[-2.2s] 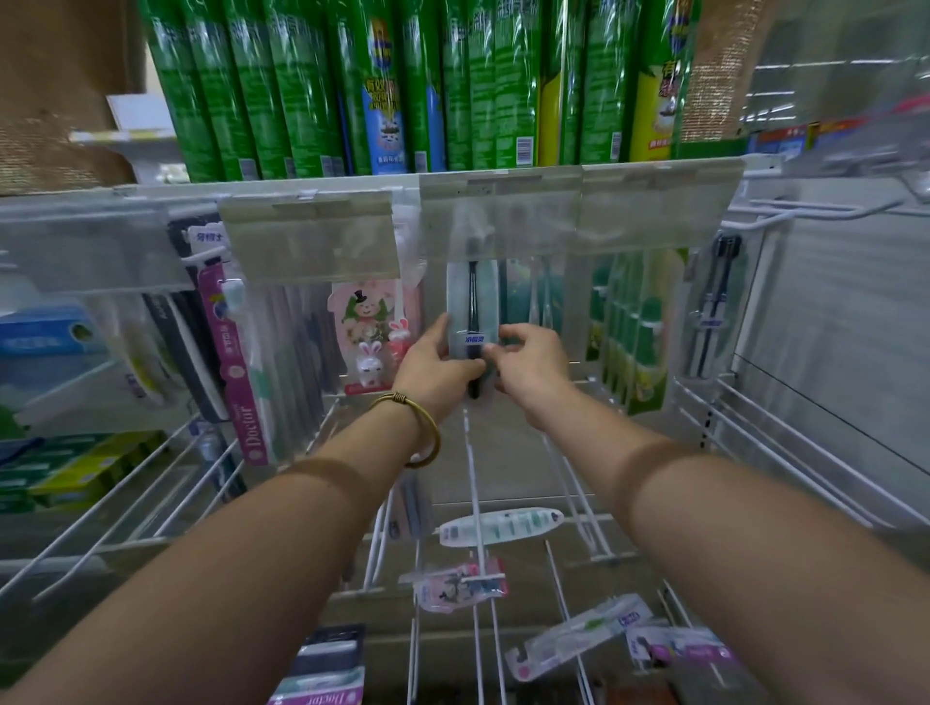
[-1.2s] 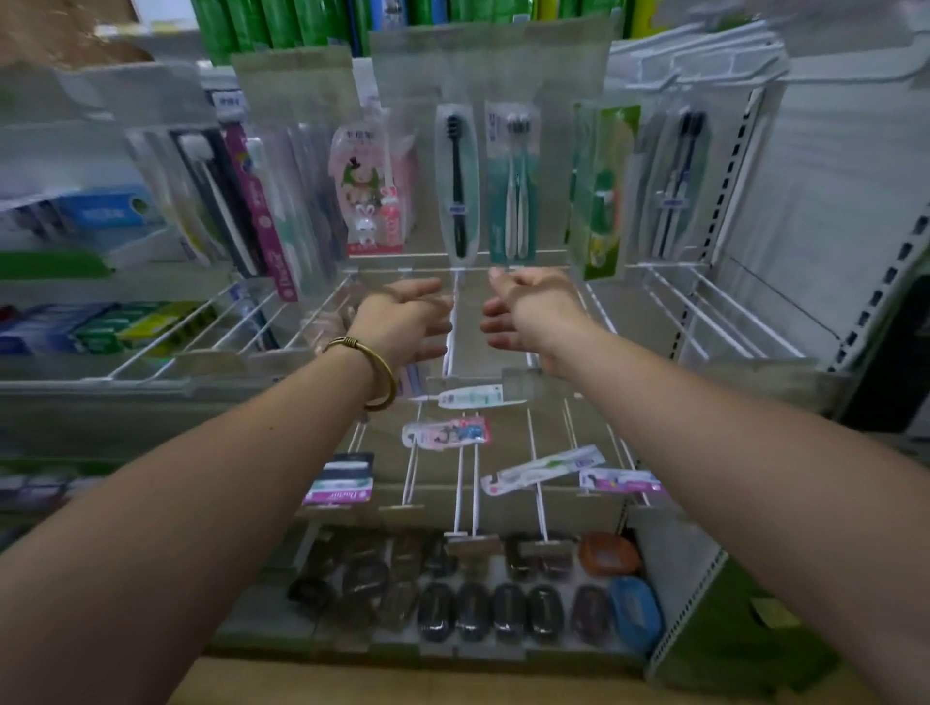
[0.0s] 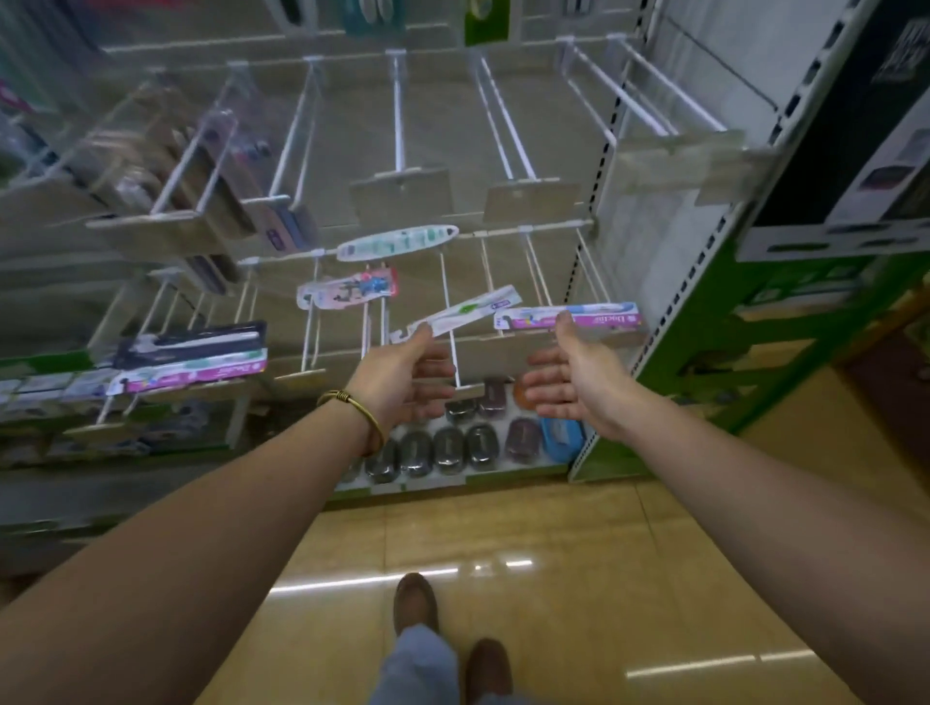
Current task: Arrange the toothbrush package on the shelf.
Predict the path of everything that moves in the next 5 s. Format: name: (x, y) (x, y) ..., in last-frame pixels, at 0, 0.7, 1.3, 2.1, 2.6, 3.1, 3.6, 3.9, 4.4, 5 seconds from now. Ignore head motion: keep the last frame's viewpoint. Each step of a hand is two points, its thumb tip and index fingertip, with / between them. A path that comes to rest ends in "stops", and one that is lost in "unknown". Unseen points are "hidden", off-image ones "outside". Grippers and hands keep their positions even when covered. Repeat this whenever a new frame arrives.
pink Doctor package with blue toothbrush: (570, 317) (570, 317) (554, 314) (520, 308) (427, 333) (393, 361) (384, 356) (384, 353) (398, 352) (358, 379)
white package with white-and-green toothbrush: (459, 314) (459, 314) (459, 314) (459, 314) (459, 314) (458, 315) (454, 324) (449, 320) (464, 316) (418, 375)
left hand: (429, 326)/(450, 359) (487, 296)/(504, 323) (496, 286)/(510, 310) (505, 335)/(506, 340) (457, 371)/(456, 359) (404, 373)/(396, 357) (398, 376)/(389, 354) (398, 373)/(389, 355) (417, 373)/(404, 356) (372, 410)/(369, 381)
right hand: (559, 315)/(526, 364) (582, 281)/(560, 320) (567, 298)/(579, 286) (552, 330)/(549, 309) (444, 381)/(446, 344) (453, 330)/(447, 306) (472, 320)/(459, 298) (478, 314)/(466, 303) (454, 330)/(467, 315) (417, 397)/(412, 372)

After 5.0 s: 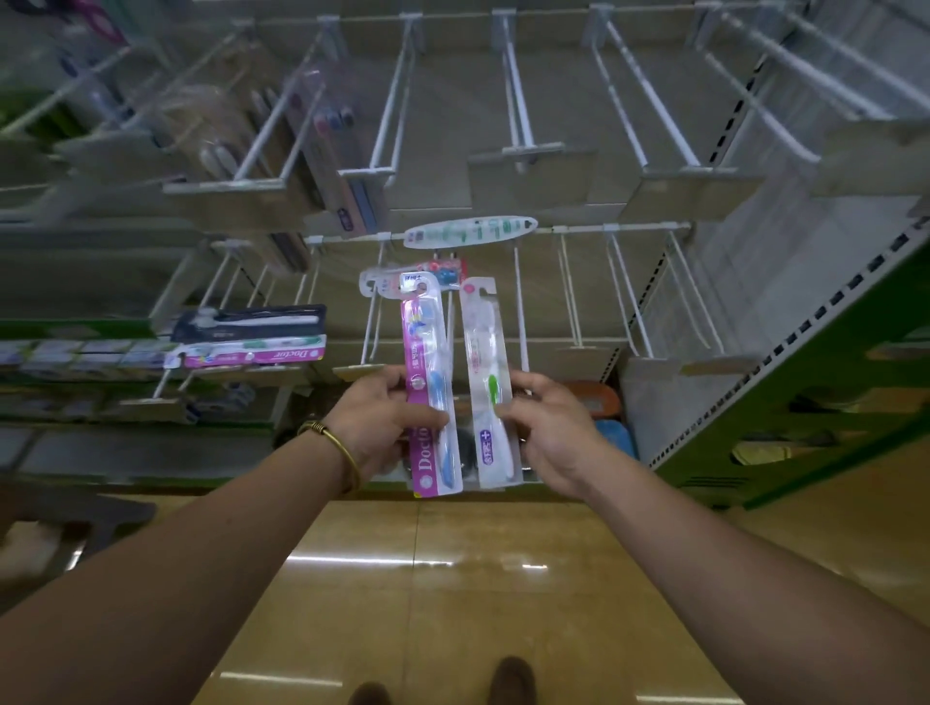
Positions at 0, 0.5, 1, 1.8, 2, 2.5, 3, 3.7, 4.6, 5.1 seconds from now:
pink Doctor package with blue toothbrush: (429, 384) (279, 422) (47, 447) outside outside outside outside outside outside outside
white package with white-and-green toothbrush: (490, 382) (400, 401) (244, 419) outside outside outside outside outside outside outside
left hand: (445, 423)/(441, 387) (317, 468)/(322, 415) (140, 503)/(168, 418) outside outside outside outside outside outside outside
right hand: (492, 411)/(487, 381) (391, 454)/(410, 385) (238, 492)/(256, 414) outside outside outside outside outside outside outside

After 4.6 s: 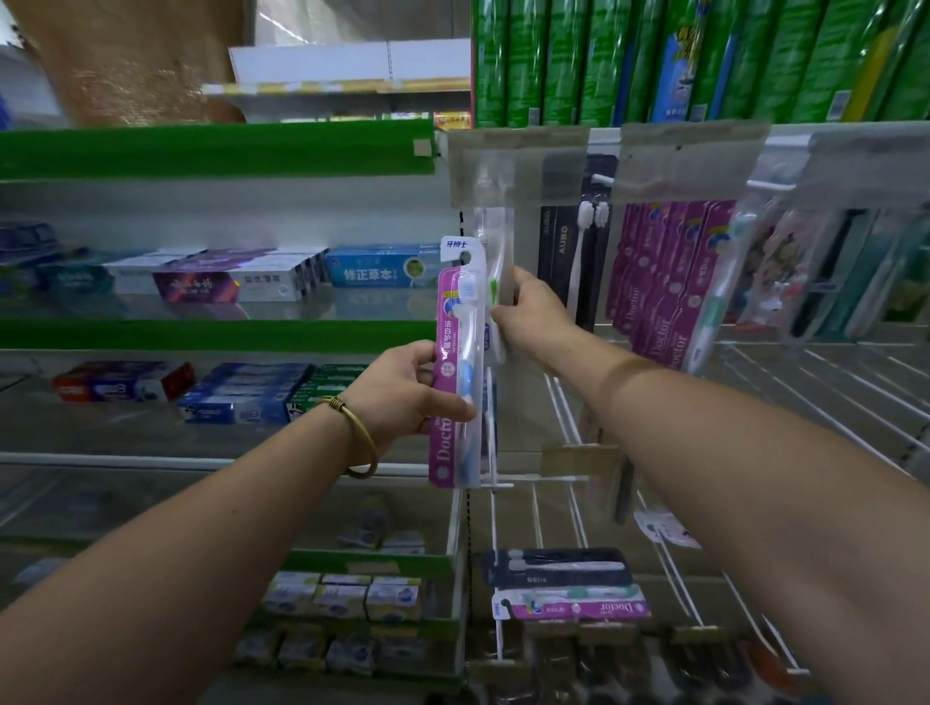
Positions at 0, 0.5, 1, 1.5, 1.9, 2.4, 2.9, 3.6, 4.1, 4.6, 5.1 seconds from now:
pink Doctor package with blue toothbrush: (458, 363) (462, 369) (496, 421) (625, 474) (736, 438) (768, 368) (735, 316) (692, 289) (685, 299) stops
left hand: (471, 415)/(469, 369) (476, 438)/(476, 386) (515, 542)/(511, 448) (630, 603)/(642, 539) (772, 548)/(780, 478) (814, 448)/(825, 394) (781, 383)/(763, 330) (727, 374)/(710, 325) (710, 417)/(688, 371) (727, 532)/(730, 530) (628, 573)/(656, 626)
right hand: (489, 310)/(486, 277) (497, 321)/(509, 308) (513, 455)/(501, 445) (657, 580)/(645, 534) (806, 521)/(779, 478) (835, 423)/(813, 392) (804, 358)/(788, 330) (736, 324)/(719, 313) (777, 370)/(761, 386) (792, 505)/(778, 551) (733, 602)/(718, 647)

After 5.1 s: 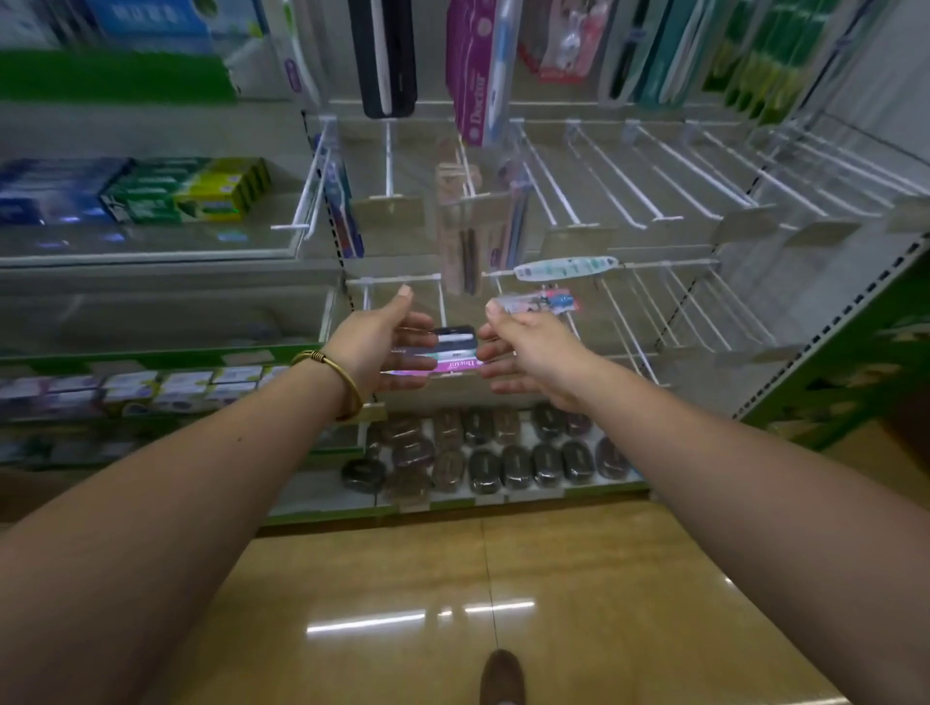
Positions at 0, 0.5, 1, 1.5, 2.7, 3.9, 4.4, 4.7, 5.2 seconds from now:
dark AUBO twin toothbrush package: (443, 339) (443, 339) (443, 339) (413, 338) (415, 328) (376, 382) (386, 370) (397, 375) (400, 390)
pink Doctor package with green toothbrush: (440, 362) (440, 362) (440, 362) (440, 362) (440, 362) (414, 362) (438, 329) (445, 349) (455, 375)
left hand: (407, 287)/(434, 328) (415, 327)/(442, 364) (398, 323)/(422, 350) (388, 319)/(410, 344) (418, 342)/(418, 349) (392, 388)/(376, 375) (401, 376)/(386, 362) (409, 385)/(399, 369) (409, 408)/(401, 385)
right hand: (488, 301)/(477, 336) (491, 319)/(466, 366) (466, 303)/(451, 342) (442, 303)/(448, 335) (446, 335)/(449, 323) (434, 367)/(430, 351) (445, 336)/(443, 334) (449, 361)/(446, 360) (462, 403)/(460, 385)

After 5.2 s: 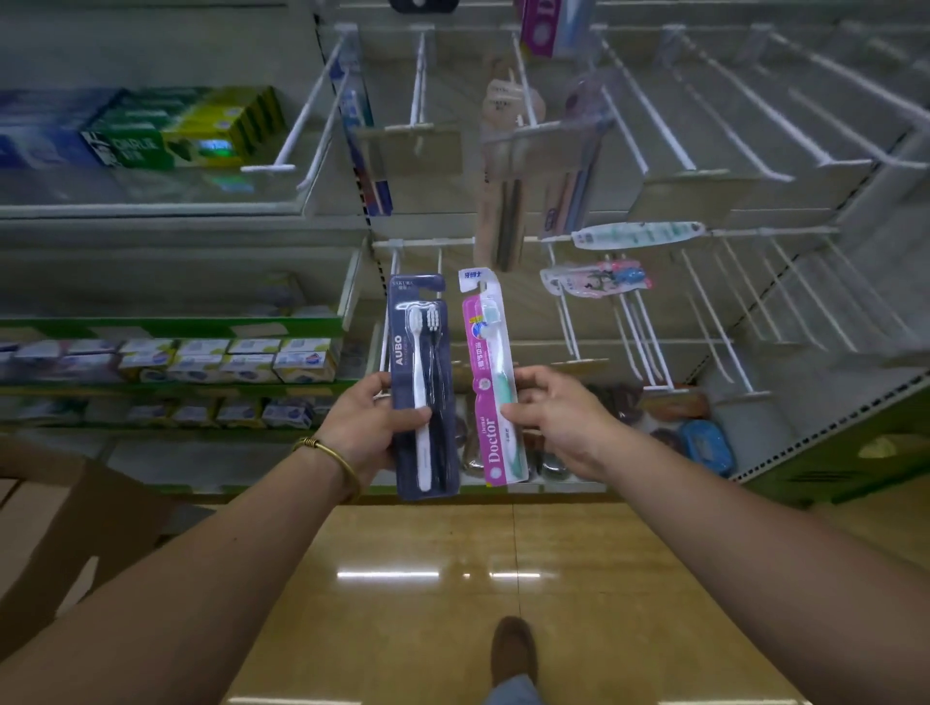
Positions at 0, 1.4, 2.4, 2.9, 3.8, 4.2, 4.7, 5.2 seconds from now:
dark AUBO twin toothbrush package: (423, 387) (527, 40) outside outside outside outside outside outside
pink Doctor package with green toothbrush: (493, 376) outside outside outside outside stops
left hand: (432, 414)/(423, 384) (534, 149)/(539, 63) outside (491, 15)/outside (360, 8)/outside (329, 7)/outside outside outside
right hand: (500, 409)/(499, 386) (713, 55)/outside outside outside outside outside outside outside

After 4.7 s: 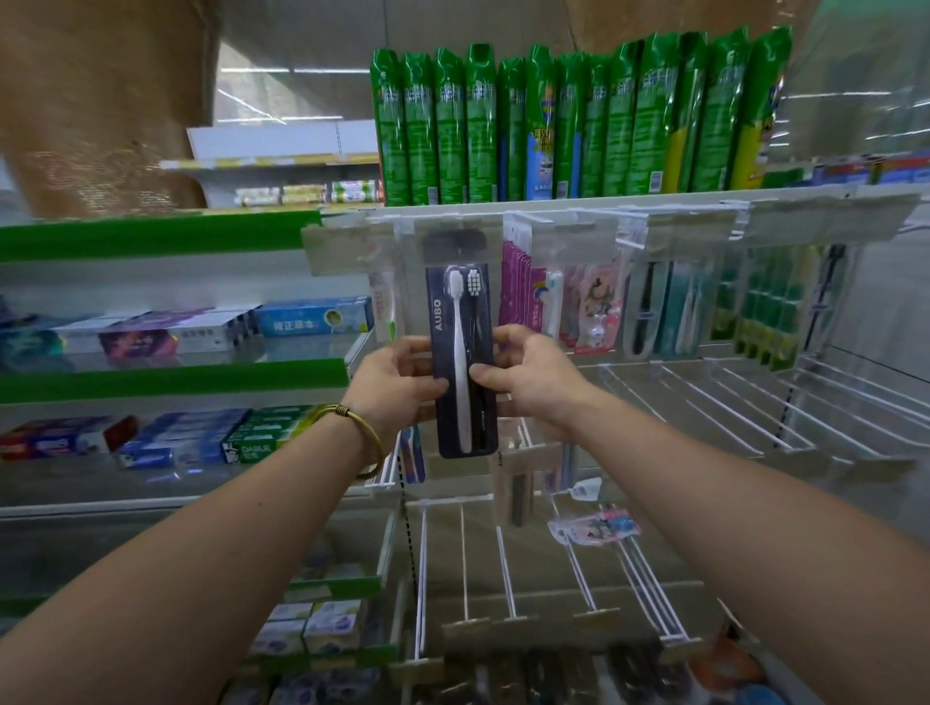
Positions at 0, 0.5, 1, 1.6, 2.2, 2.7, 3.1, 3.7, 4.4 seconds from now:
dark AUBO twin toothbrush package: (462, 343) (457, 332) (454, 316) (454, 311) (457, 329) (457, 329) (457, 329) (457, 329) hidden
left hand: (443, 387)/(447, 349) (441, 376)/(444, 347) (435, 365)/(436, 328) (450, 377)/(427, 341) (432, 396)/(442, 411) (466, 566)/(497, 609) (515, 630)/(549, 675) (620, 597)/(648, 640) (681, 584)/(701, 620)
right hand: (473, 370)/(472, 341) (468, 356)/(468, 336) (461, 334)/(464, 323) (462, 335)/(471, 330) (503, 371)/(479, 429) (567, 565)/(526, 643) (639, 638)/outside (728, 608)/(697, 671) (753, 585)/(742, 637)

